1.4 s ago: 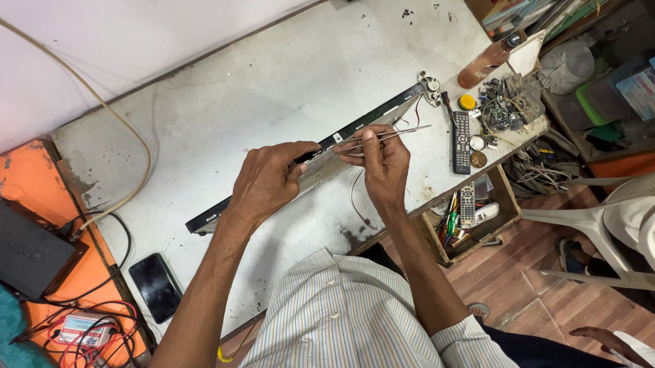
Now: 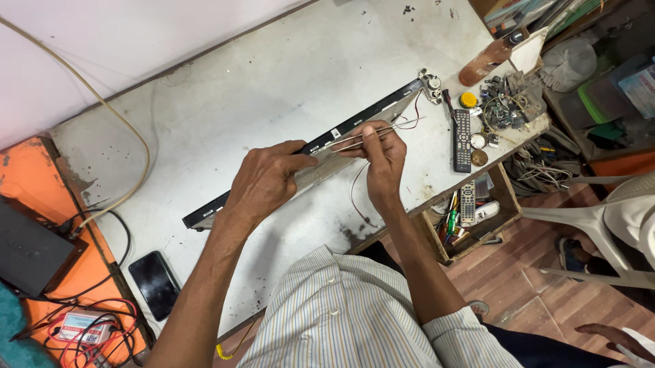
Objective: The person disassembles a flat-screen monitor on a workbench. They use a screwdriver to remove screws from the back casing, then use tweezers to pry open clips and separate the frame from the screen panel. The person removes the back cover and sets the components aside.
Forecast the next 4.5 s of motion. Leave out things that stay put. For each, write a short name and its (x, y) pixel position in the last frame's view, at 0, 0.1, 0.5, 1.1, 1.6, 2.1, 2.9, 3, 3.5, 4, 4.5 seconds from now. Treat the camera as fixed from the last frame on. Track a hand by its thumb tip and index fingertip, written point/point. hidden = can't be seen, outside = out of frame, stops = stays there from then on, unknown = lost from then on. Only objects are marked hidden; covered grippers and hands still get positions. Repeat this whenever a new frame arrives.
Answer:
metal tweezers: (375, 134) (373, 134) (365, 132) (349, 143) (369, 161) (344, 190) (358, 171) (357, 170) (331, 208) (322, 204) (317, 208)
left hand: (289, 169)/(318, 161) (290, 169)/(314, 166) (304, 166)/(306, 137) (298, 165)/(291, 167) (285, 165)/(285, 156) (293, 175)/(284, 160) (277, 192)/(270, 175) (269, 190)/(262, 182) (263, 180)/(258, 176) stops
right hand: (369, 129)/(355, 135) (365, 129)/(351, 135) (358, 127)/(345, 137) (351, 133)/(338, 140) (347, 154)/(338, 154) (321, 176)/(318, 164) (332, 163)/(328, 154) (335, 162)/(331, 153) (307, 192)/(301, 179) (303, 192)/(299, 180) (299, 193)/(295, 180)

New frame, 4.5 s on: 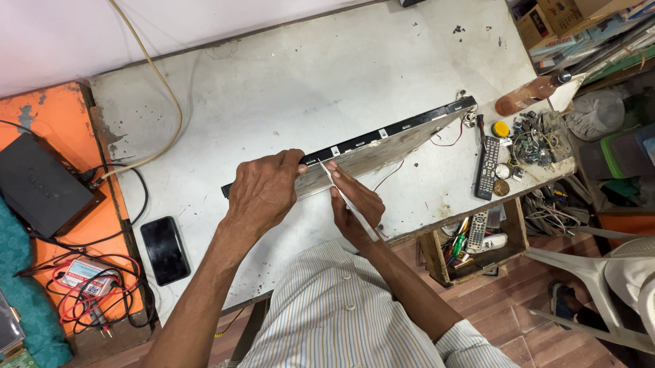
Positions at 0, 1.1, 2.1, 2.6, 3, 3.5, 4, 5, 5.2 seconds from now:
black-framed flat screen panel: (350, 154) (361, 159) (339, 165) (338, 165) (337, 165) (340, 167) (341, 160) (337, 163) (334, 164)
metal tweezers: (349, 202) (367, 192) (416, 196) (447, 168) (450, 171) (444, 166) (480, 157) (491, 156) (482, 164)
left hand: (300, 167)/(294, 164) (277, 190)/(277, 184) (317, 179)/(315, 170) (390, 157)/(370, 145) (391, 143)/(377, 146) (396, 144)/(380, 148) (423, 132)/(411, 128) (436, 125)/(421, 132) (435, 126)/(419, 133)
right hand: (333, 185)/(333, 171) (346, 182)/(342, 171) (392, 170)/(383, 163) (437, 155)/(431, 144) (434, 155)/(429, 147) (434, 151)/(429, 143) (471, 141)/(461, 138) (480, 143)/(474, 137) (468, 147)/(467, 139)

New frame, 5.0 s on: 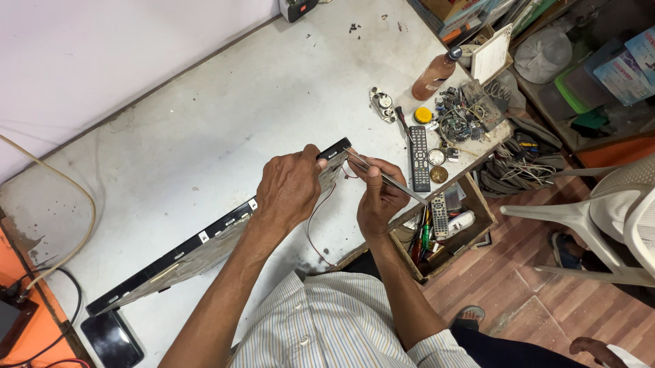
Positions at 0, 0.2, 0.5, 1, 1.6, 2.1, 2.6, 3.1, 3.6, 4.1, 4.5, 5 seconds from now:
black-framed flat screen panel: (223, 233) (223, 233) (223, 234) (222, 234) (222, 234) (222, 232) (221, 232) (222, 231) (222, 231) (221, 234) (224, 233) (235, 244)
metal tweezers: (388, 178) (380, 189) (379, 186) (378, 184) (374, 184) (371, 194) (356, 200) (356, 189) (362, 192) (372, 171) (387, 215) (367, 181)
left hand: (322, 161)/(312, 170) (323, 161)/(311, 171) (322, 161)/(310, 171) (323, 161)/(311, 172) (322, 161)/(310, 172) (321, 161)/(310, 171) (323, 160)/(309, 169) (319, 159)/(310, 170) (323, 160)/(311, 168) (322, 159)/(310, 171) (322, 159)/(312, 167) (335, 177)/(320, 182)
right hand: (373, 168)/(367, 161) (361, 175)/(360, 165) (367, 175)/(364, 164) (364, 176)/(359, 166) (360, 177)/(355, 166) (349, 180)/(348, 168) (341, 189)/(342, 175) (331, 170)/(336, 155) (345, 176)/(346, 166) (344, 162)/(344, 151) (359, 183)/(349, 185) (358, 170)/(345, 162)

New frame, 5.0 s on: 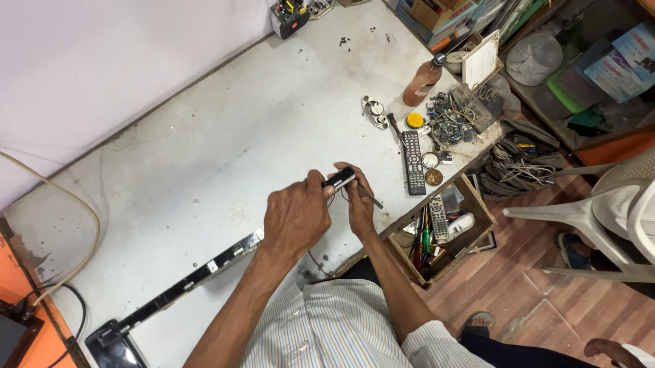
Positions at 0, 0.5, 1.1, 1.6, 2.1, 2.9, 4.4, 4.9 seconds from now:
black-framed flat screen panel: (235, 256) (253, 253) (217, 241) (180, 259) (169, 271) (181, 264) (180, 259) (176, 265)
metal tweezers: (363, 190) (376, 198) (206, 270) (155, 285) (161, 285) (273, 232) (317, 185) (322, 191)
left hand: (330, 188)/(316, 193) (295, 222)/(288, 222) (98, 320)/(124, 290) (81, 325)/(105, 303) (105, 318)/(96, 310) (101, 316)/(96, 313) (84, 329)/(84, 326) (70, 344)/(75, 337)
right hand: (354, 179)/(341, 172) (364, 188)/(345, 182) (189, 259)/(153, 243) (135, 280)/(110, 272) (132, 303)/(124, 277) (228, 188)/(223, 174) (301, 181)/(290, 169) (306, 192)/(295, 178)

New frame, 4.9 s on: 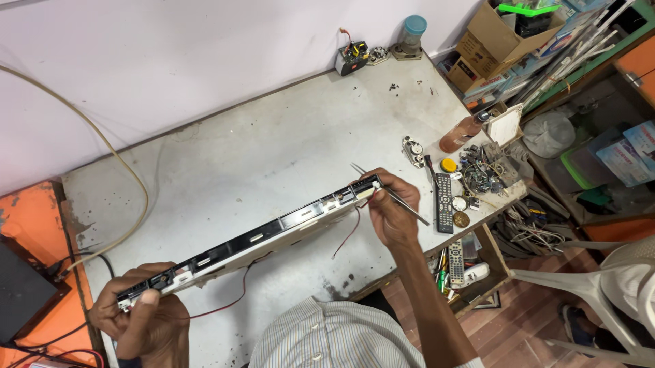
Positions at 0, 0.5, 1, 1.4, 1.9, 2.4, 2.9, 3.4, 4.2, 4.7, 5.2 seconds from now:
black-framed flat screen panel: (260, 239) (286, 236) (317, 238) (313, 239) (316, 234) (328, 229) (329, 229) (330, 230) (330, 237) (319, 234) (319, 233)
metal tweezers: (391, 194) (357, 219) (261, 263) (260, 272) (264, 263) (296, 269) (301, 290) (291, 293) (290, 287) (391, 238) (432, 199)
left hand: (151, 297)/(154, 294) (171, 288)/(179, 293) (220, 289)/(219, 275) (207, 287)/(215, 263) (227, 266)/(239, 261) (235, 269)/(246, 265) (231, 264)/(244, 264) (231, 263)/(244, 264) (232, 263)/(246, 261) (222, 256)/(229, 251) (204, 265)/(211, 257)
right hand: (379, 193)/(368, 181) (313, 217)/(311, 198) (228, 270)/(224, 247) (235, 278)/(229, 257) (245, 273)/(235, 244) (275, 250)/(260, 225) (278, 280)/(270, 263) (270, 281)/(265, 270) (264, 274)/(261, 262) (382, 207)/(384, 196) (420, 186)/(420, 186)

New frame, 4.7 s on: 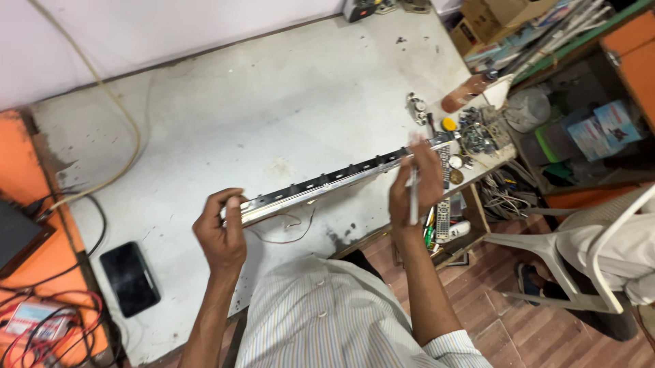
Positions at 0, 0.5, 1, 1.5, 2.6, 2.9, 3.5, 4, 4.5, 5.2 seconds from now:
black-framed flat screen panel: (338, 181) (335, 180) (334, 190) (335, 209) (316, 197) stops
metal tweezers: (414, 189) (450, 154) (453, 169) (462, 193) (412, 227) (409, 225) (405, 223) (402, 228) (385, 176) (391, 177)
left hand: (234, 198)/(240, 193) (215, 206)/(220, 198) (215, 215)/(226, 203) (173, 249)/(207, 210) (261, 237)/(241, 215) (262, 234)/(244, 215) (260, 233)/(244, 214) (258, 233)/(242, 219) (247, 203)/(240, 200) (242, 200)/(237, 195)
right hand: (409, 156)/(412, 146) (441, 139)/(438, 140) (443, 147)/(436, 150) (451, 177)/(446, 171) (405, 219)/(407, 221) (401, 220)/(407, 219) (396, 219)/(401, 215) (398, 218)/(401, 212) (387, 180)/(385, 170) (383, 177)/(386, 176)

